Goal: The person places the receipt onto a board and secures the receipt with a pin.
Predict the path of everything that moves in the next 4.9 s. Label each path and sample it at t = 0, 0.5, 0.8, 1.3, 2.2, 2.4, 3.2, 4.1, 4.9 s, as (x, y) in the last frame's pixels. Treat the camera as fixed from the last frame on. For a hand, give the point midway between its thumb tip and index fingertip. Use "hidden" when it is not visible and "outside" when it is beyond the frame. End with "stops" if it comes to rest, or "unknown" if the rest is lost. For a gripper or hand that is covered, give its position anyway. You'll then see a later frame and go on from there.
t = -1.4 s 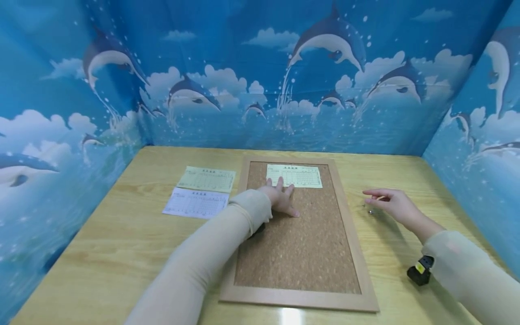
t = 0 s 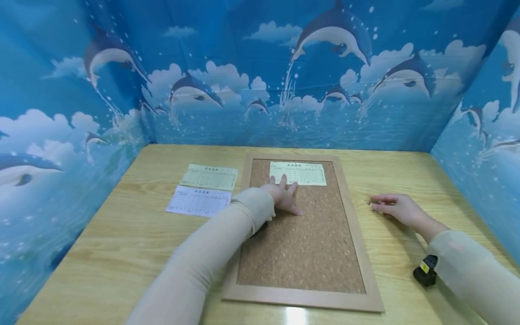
small metal thumbtack: (369, 203) (369, 203) (369, 203) (369, 203) (369, 202) (368, 202) (368, 201) (368, 195) (348, 186)
right hand: (371, 201) (369, 201) (368, 200) (368, 201) (367, 200) (367, 200) (367, 201) (367, 195) (347, 186)

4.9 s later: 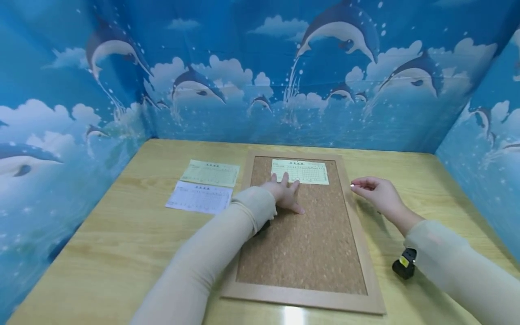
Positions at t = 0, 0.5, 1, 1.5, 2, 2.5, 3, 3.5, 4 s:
small metal thumbtack: (352, 185) (344, 177) (337, 173) (329, 171) (326, 167) (321, 164) (315, 162) (310, 160) (306, 160)
right hand: (351, 185) (342, 178) (335, 173) (329, 171) (324, 168) (320, 164) (315, 162) (309, 160) (305, 160)

